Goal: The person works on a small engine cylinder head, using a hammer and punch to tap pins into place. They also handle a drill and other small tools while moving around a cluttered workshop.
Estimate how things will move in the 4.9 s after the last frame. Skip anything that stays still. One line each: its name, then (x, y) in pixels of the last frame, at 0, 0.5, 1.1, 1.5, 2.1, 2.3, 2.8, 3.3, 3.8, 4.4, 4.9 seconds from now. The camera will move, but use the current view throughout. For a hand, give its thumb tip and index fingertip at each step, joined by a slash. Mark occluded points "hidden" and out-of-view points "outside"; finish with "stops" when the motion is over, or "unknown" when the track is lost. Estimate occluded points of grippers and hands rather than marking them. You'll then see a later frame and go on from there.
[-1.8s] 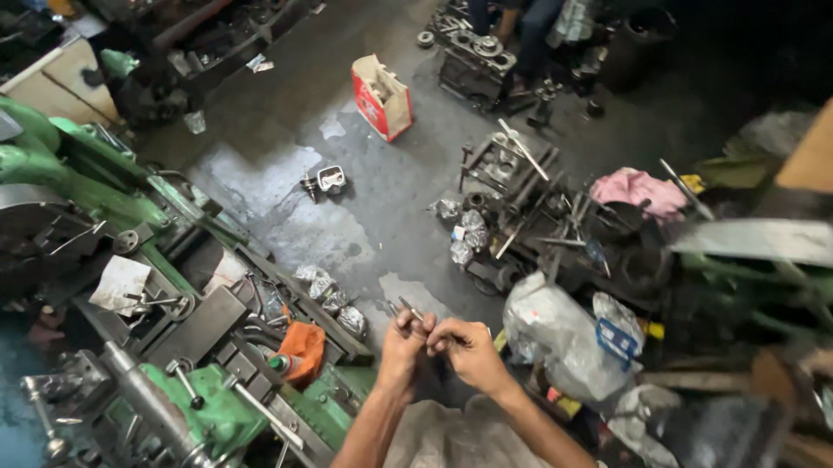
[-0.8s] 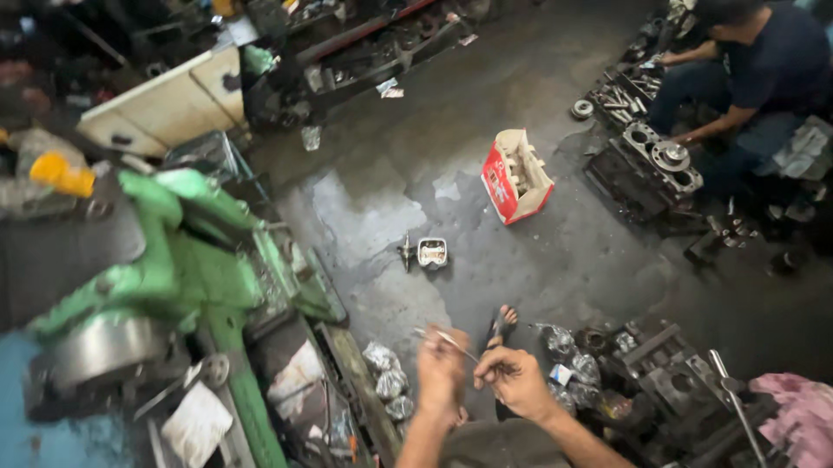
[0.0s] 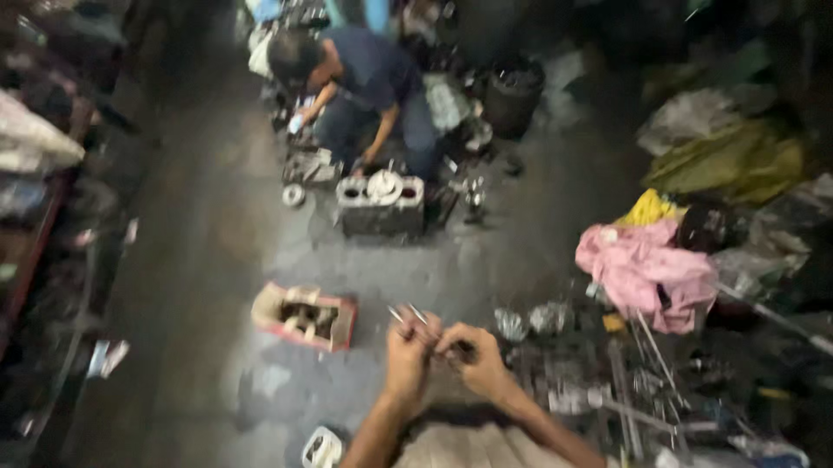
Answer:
short metal valve guide pin: (397, 316) (448, 128) (570, 24) outside outside outside outside outside outside (710, 12) (594, 105)
thin steel pin with sleeve: (423, 320) (474, 146) (588, 41) outside outside outside outside outside outside (685, 4) (557, 90)
left hand: (432, 327)/(418, 334) (470, 129)/(469, 137) (589, 34)/(589, 30) outside outside outside outside outside outside (704, 2)/(686, 17) (599, 98)/(586, 101)
right hand: (444, 353)/(443, 352) (481, 164)/(481, 161) (584, 64)/(586, 58) outside outside outside outside outside outside outside (565, 83)/(563, 96)

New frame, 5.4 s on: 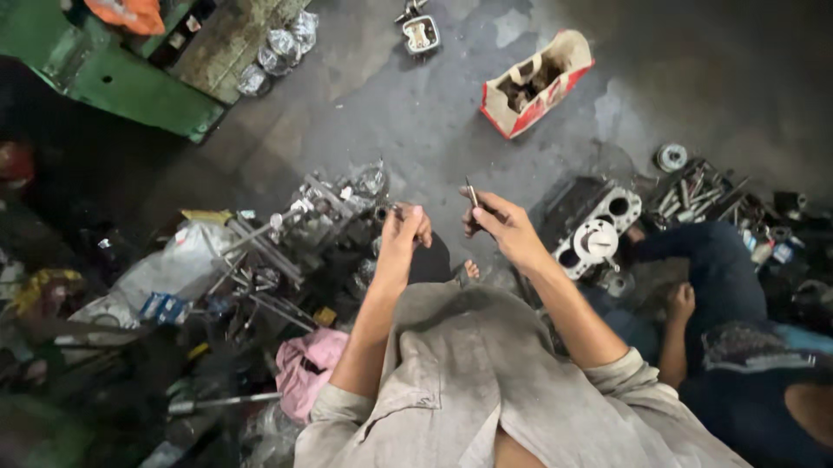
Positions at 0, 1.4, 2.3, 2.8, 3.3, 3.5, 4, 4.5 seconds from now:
short metal valve guide pin: (398, 214) outside outside outside outside outside stops
thin steel pin with sleeve: (472, 199) outside outside outside outside outside outside outside
left hand: (418, 208)/(413, 220) outside outside outside outside outside outside outside
right hand: (477, 211)/(463, 194) outside outside outside outside outside outside outside

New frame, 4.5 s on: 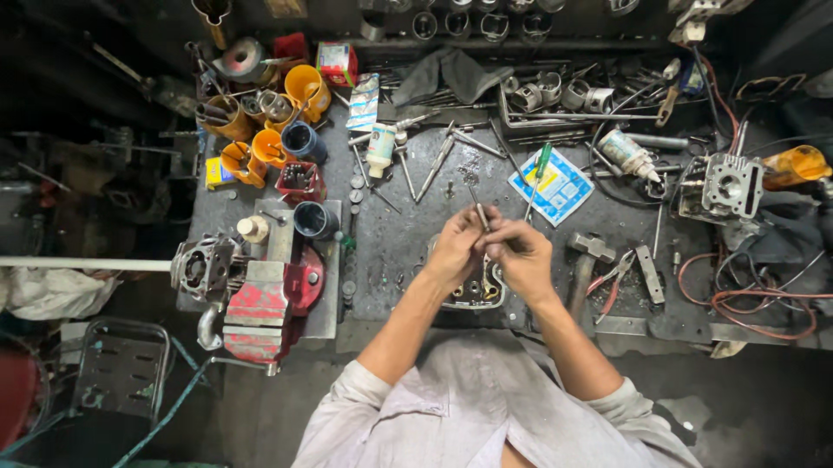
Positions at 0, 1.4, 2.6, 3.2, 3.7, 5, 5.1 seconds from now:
thin steel pin with sleeve: (482, 216) (502, 216) (487, 169) (475, 189) stops
left hand: (476, 214)/(486, 211) (495, 194)/(501, 202) (499, 302)/(500, 275) (458, 247)/(457, 221) (489, 255)/(496, 247) (470, 254)/(469, 242) (472, 254)/(471, 242)
right hand: (489, 242)/(492, 237) (501, 230)/(511, 223) (480, 187)/(477, 174) (497, 216)/(493, 204) (498, 259)/(487, 257) (515, 254)/(510, 255) (513, 255)/(508, 256)

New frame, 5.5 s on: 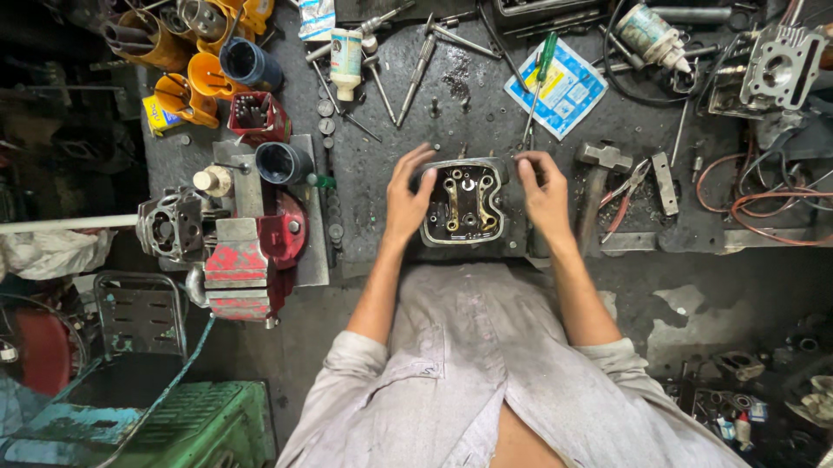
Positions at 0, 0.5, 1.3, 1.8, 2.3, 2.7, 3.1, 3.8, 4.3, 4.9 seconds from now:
small cylinder head with dark oily interior: (463, 203) (454, 206) (453, 207) (455, 208) (448, 207) (446, 210) (451, 210) stops
left hand: (433, 171)/(431, 153) (424, 188)/(419, 170) (438, 184)/(435, 170) (455, 187)/(453, 176) (450, 187)/(453, 172) (445, 184)/(447, 165) (440, 178)/(442, 165) (430, 179)/(441, 170) (432, 174)/(440, 172) (433, 172)/(440, 168)
right hand: (520, 164)/(516, 158) (488, 173)/(490, 149) (479, 173)/(482, 159) stops

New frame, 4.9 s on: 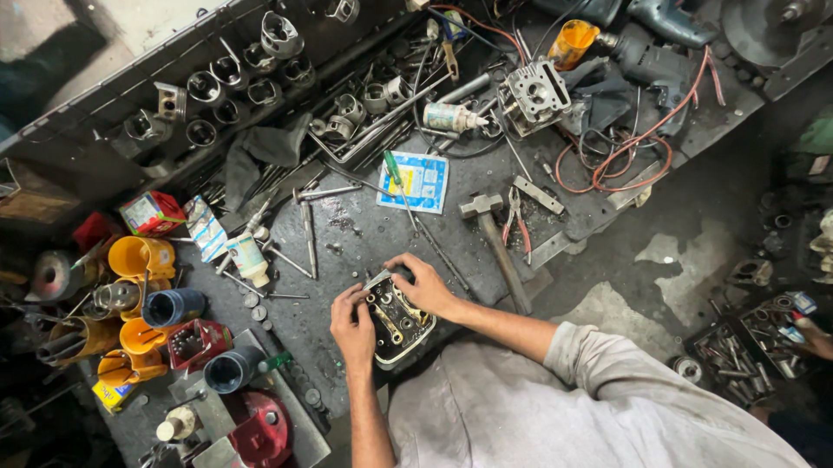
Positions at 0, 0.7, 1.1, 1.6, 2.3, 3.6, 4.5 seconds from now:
left hand: (360, 298)/(364, 291) (347, 320)/(342, 315) (378, 409)/(367, 404) outside outside outside outside
right hand: (395, 276)/(390, 264) (395, 278)/(388, 263) (371, 360)/(358, 351) outside outside outside outside

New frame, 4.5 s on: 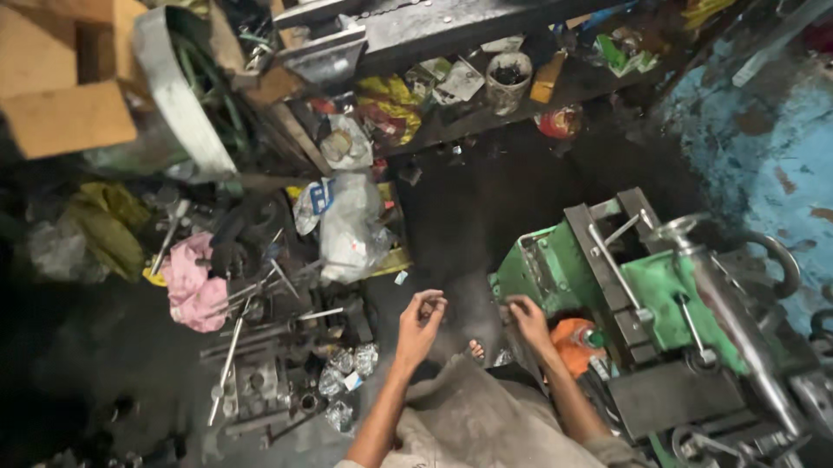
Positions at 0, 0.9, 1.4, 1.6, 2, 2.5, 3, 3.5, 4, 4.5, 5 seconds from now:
steel punch with wide head: hidden hidden hidden hidden outside outside outside outside (414, 80) (417, 239) (443, 418)
left hand: (440, 306)/(438, 293) (418, 42)/(420, 37) (437, 7)/(435, 3) outside outside outside outside outside (391, 79)/(406, 77) (402, 245)/(414, 233) (425, 424)/(430, 413)
right hand: (507, 299)/(501, 293) (457, 87)/(454, 87) outside outside outside outside outside outside (443, 63)/(449, 67) (383, 178)/(391, 185) (290, 321)/(300, 324)

